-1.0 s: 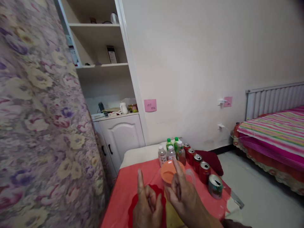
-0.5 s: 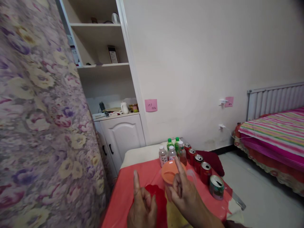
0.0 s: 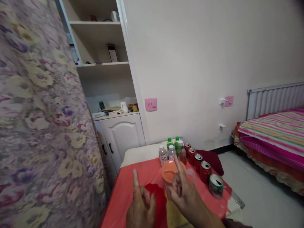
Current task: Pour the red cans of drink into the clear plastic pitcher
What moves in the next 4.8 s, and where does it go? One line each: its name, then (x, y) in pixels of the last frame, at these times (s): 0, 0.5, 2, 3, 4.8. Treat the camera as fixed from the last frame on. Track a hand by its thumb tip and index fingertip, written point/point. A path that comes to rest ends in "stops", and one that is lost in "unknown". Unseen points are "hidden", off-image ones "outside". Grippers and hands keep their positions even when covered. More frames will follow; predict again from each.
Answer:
orange pitcher lid: (172, 171) (172, 171) (178, 169) (178, 171) hidden
clear plastic pitcher: (170, 187) (170, 187) (179, 184) (179, 187) (176, 187)
left hand: (148, 192)/(131, 173) (149, 194)/(135, 174) (175, 173)/(174, 168) (174, 169)/(175, 165) unknown
right hand: (173, 187)/(178, 157) (172, 192)/(172, 161) (184, 193)/(187, 174) (185, 194)/(189, 175) (189, 194)/(193, 182)

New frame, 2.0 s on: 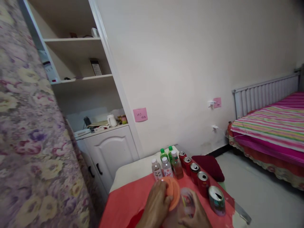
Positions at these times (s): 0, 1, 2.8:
clear plastic pitcher: (175, 210) (175, 214) (172, 215)
right hand: (183, 219)/(185, 192) (184, 221)/(187, 193) (188, 220)/(192, 201)

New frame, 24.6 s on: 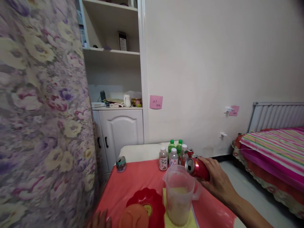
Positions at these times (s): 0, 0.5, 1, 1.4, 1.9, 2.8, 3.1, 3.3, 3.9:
red drink can: (198, 168) (196, 166) (196, 166) (195, 164) (194, 161) (193, 157) stops
right hand: (201, 175)/(198, 160) (204, 172)/(195, 157) (205, 170)/(195, 156) (204, 168)/(195, 154) (203, 164)/(194, 151) (200, 159)/(193, 147) (202, 158)/(194, 146) (203, 157)/(194, 145) (201, 155)/(194, 144)

